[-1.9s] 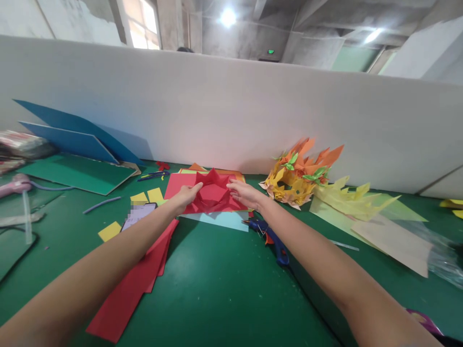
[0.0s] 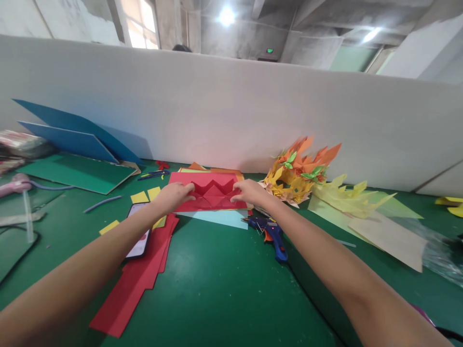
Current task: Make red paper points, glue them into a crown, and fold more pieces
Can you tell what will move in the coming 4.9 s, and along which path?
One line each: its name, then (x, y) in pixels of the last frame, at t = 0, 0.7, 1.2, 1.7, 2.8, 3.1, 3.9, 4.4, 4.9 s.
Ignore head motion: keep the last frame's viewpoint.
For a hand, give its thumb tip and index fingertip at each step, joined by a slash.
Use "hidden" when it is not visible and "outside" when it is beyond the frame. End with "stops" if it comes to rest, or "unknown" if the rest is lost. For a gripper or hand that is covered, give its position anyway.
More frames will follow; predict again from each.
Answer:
stack of red paper strips: (137, 277) (137, 277) (137, 277) (152, 264) (227, 258) (228, 257) (218, 246) (218, 252) (229, 261)
left hand: (194, 199)/(191, 195) (185, 204)/(184, 200) (171, 238)/(176, 220) (158, 283)/(155, 274) (227, 229)/(223, 218) (231, 230)/(233, 217) (227, 235)/(227, 219) (227, 238)/(230, 238) (237, 257)/(240, 240)
right hand: (230, 201)/(231, 196) (233, 204)/(229, 190) (206, 269)/(197, 253) (166, 262)/(171, 245) (228, 249)/(236, 239) (232, 245)/(236, 237) (238, 284)/(237, 236) (233, 312)/(230, 233) (228, 271)/(221, 245)

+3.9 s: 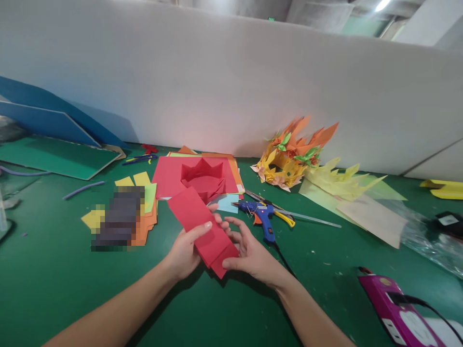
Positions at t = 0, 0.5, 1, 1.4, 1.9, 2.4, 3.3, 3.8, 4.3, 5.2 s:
stack of red paper strips: (203, 231) (203, 237) (214, 245) (212, 236) (214, 232) (205, 242) (202, 248) (203, 250) (205, 253) (210, 249)
blue hot glue gun: (261, 214) (261, 214) (261, 214) (261, 214) (261, 214) (261, 214) (261, 214) (267, 213) (292, 200) (288, 201)
left hand: (211, 220)/(213, 205) (212, 224)/(215, 223) (222, 242)/(226, 225) (127, 205)/(125, 205) (186, 203)/(190, 204) (205, 213)/(202, 199) (198, 206)/(199, 207) (200, 209)/(200, 210) (202, 210)/(203, 213) (202, 209)/(205, 211)
right hand: (221, 267)/(224, 221) (214, 294)/(217, 218) (212, 255)/(207, 230) (212, 245)/(206, 235) (213, 240)/(207, 231) (206, 255)/(202, 242) (219, 262)/(230, 240) (272, 228)/(277, 230) (298, 211)/(307, 214) (224, 240)/(214, 243)

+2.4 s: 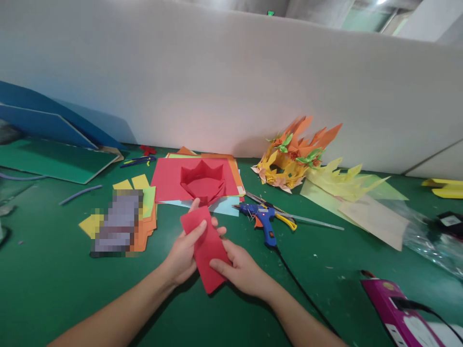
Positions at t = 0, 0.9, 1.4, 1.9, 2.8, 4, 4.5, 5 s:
stack of red paper strips: (206, 249) (203, 255) (205, 257) (206, 259) (212, 255) (211, 247) (213, 241) (221, 229)
blue hot glue gun: (262, 217) (262, 217) (269, 217) (294, 203) stops
left hand: (206, 220)/(202, 203) (198, 211)/(199, 213) (200, 214)/(201, 215) (202, 215)/(204, 218) (202, 215)/(206, 216) (198, 209)/(199, 208) (211, 222)/(214, 209) (222, 231)/(220, 227)
right hand: (208, 263)/(203, 249) (221, 270)/(232, 246) (274, 233)/(280, 236) (301, 215)/(309, 217) (226, 247)/(215, 250) (222, 232)/(221, 235) (217, 243)/(213, 245) (224, 235)/(211, 230)

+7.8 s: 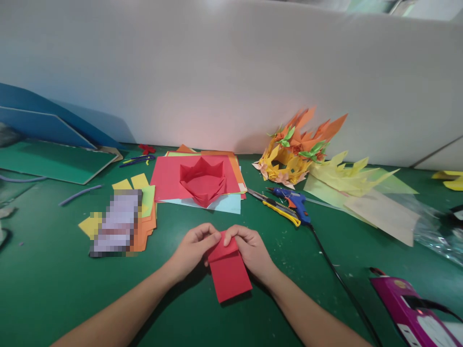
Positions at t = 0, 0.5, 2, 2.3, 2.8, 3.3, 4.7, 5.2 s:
stack of red paper strips: (228, 267) (221, 264) (222, 257) (216, 257) (229, 250) (227, 247) (238, 221) (238, 221)
left hand: (226, 233)/(215, 244) (220, 230)/(209, 240) (220, 224)/(216, 226) (213, 215)/(211, 229) (224, 228)/(212, 228) (219, 225)/(215, 229) (220, 232)/(216, 227) (222, 236)/(214, 225)
right hand: (229, 238)/(226, 248) (228, 228)/(221, 229) (231, 223)/(222, 218) (229, 227)/(219, 224) (230, 223)/(228, 225) (233, 223)/(230, 222) (225, 234)/(226, 241) (224, 234)/(225, 242)

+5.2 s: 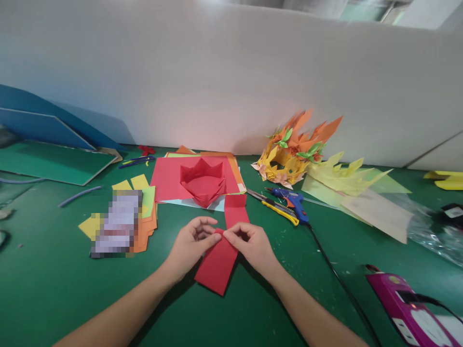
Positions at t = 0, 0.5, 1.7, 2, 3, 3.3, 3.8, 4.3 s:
folded red paper strip: (217, 263) (216, 268) (196, 254) (199, 250) (196, 252) (198, 250) (200, 254) (203, 251)
yellow utility knife: (275, 207) (275, 207) (275, 207) (269, 206) (238, 266) (234, 265) (235, 252) (235, 251)
left hand: (223, 235)/(215, 225) (223, 232)/(218, 236) (204, 226)/(205, 229) (199, 228)/(202, 232) (183, 235)/(203, 231) (190, 231)/(206, 233) (202, 237)/(212, 233) (209, 246)/(212, 235)
right hand: (224, 233)/(226, 241) (223, 235)/(227, 246) (269, 211)/(264, 207) (275, 211)/(270, 207) (251, 295)/(237, 269) (244, 278)/(230, 261) (246, 266)/(229, 257) (244, 265)/(230, 254)

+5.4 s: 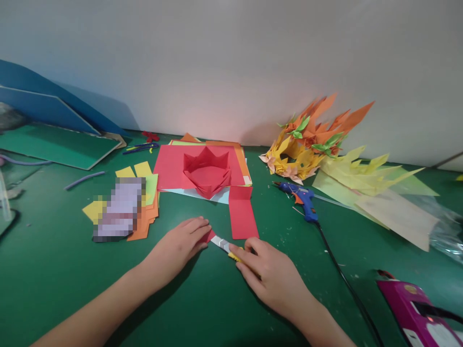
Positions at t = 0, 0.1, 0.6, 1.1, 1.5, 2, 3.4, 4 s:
yellow utility knife: (234, 252) (234, 251) (234, 258) (233, 256) (234, 255) (232, 251) (228, 248) (232, 242)
left hand: (206, 239)/(213, 231) (206, 239)/(214, 232) (204, 251)/(207, 247) (205, 239)/(202, 247) (206, 242)/(201, 248) (208, 245)/(201, 249) (206, 243)/(199, 249) (206, 239)/(199, 246)
right hand: (241, 261)/(229, 249) (243, 260)/(230, 249) (240, 268)/(230, 255) (239, 264)/(229, 253) (240, 262)/(231, 253) (238, 260)/(229, 248) (234, 255)/(225, 243) (239, 249)/(231, 239)

